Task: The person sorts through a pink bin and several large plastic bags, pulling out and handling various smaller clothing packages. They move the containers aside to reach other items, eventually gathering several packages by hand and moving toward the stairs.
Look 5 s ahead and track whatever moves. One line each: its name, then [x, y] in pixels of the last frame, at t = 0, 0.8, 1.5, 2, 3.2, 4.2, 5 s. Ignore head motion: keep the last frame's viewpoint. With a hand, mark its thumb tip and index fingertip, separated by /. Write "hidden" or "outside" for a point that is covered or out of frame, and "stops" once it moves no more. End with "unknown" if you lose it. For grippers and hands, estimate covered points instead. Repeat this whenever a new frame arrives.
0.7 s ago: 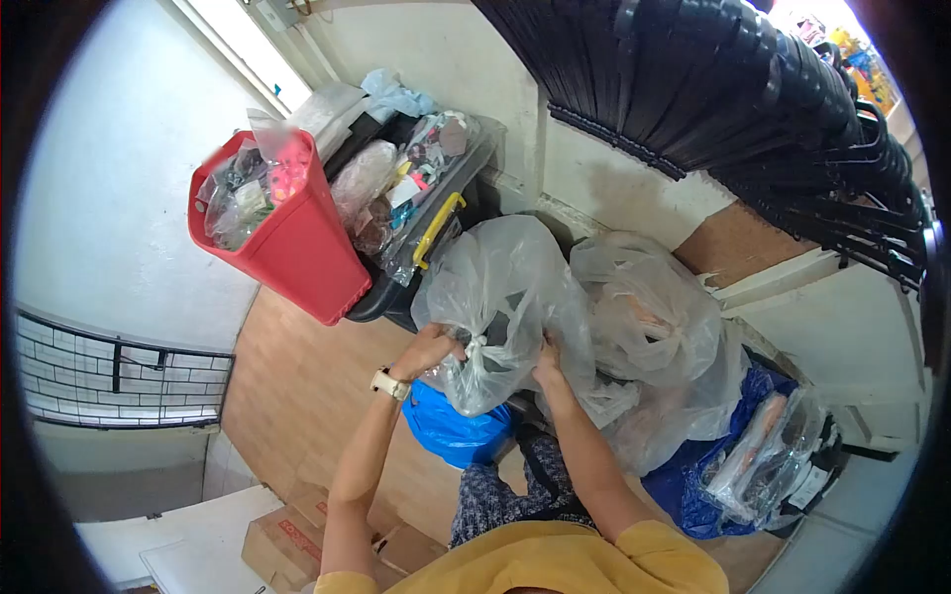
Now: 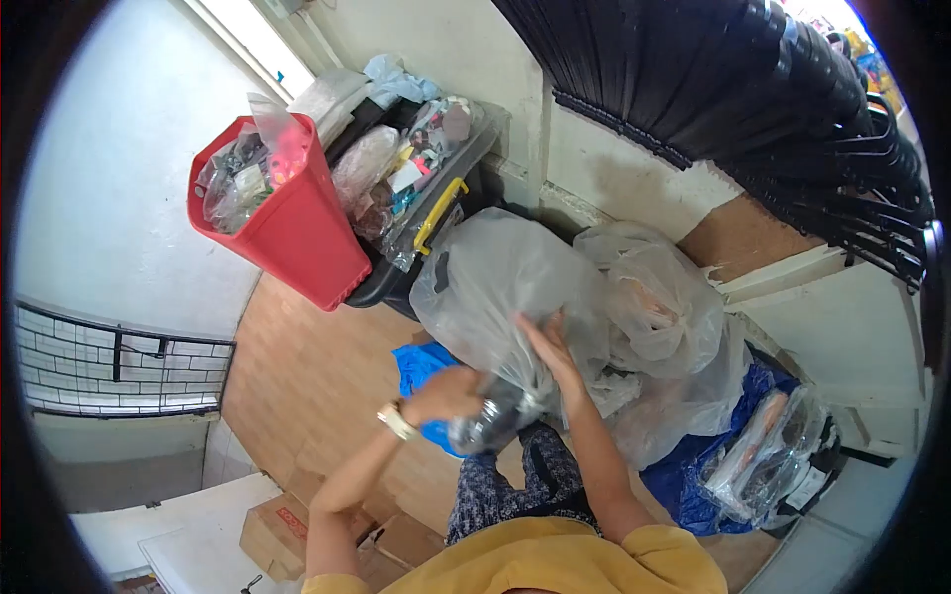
large translucent plastic bag: [513, 297] [500, 293] [489, 325] [489, 310] [500, 299] stops
clear package of black and white clothing: [490, 417] [457, 429] [481, 468] [378, 494] [452, 554] [485, 553] [435, 589]
clear package of dark gray clothing: [783, 453] [783, 453] [783, 453] [783, 453] [783, 453] [759, 426] [695, 384]
clear package of peach clothing: [746, 445] [746, 445] [746, 445] [746, 445] [746, 445] [746, 445] [725, 439]
left hand: [482, 404]/[480, 392] [427, 497]/[425, 496] [468, 524]/[484, 492] outside/[331, 586] outside/[389, 576] [455, 562]/[481, 537] outside/[408, 582]
right hand: [521, 320]/[559, 309] [547, 250]/[564, 250] [499, 356]/[515, 323] [533, 212]/[543, 210] [521, 543]/[478, 528] [789, 440]/[774, 432] [741, 420]/[761, 409]

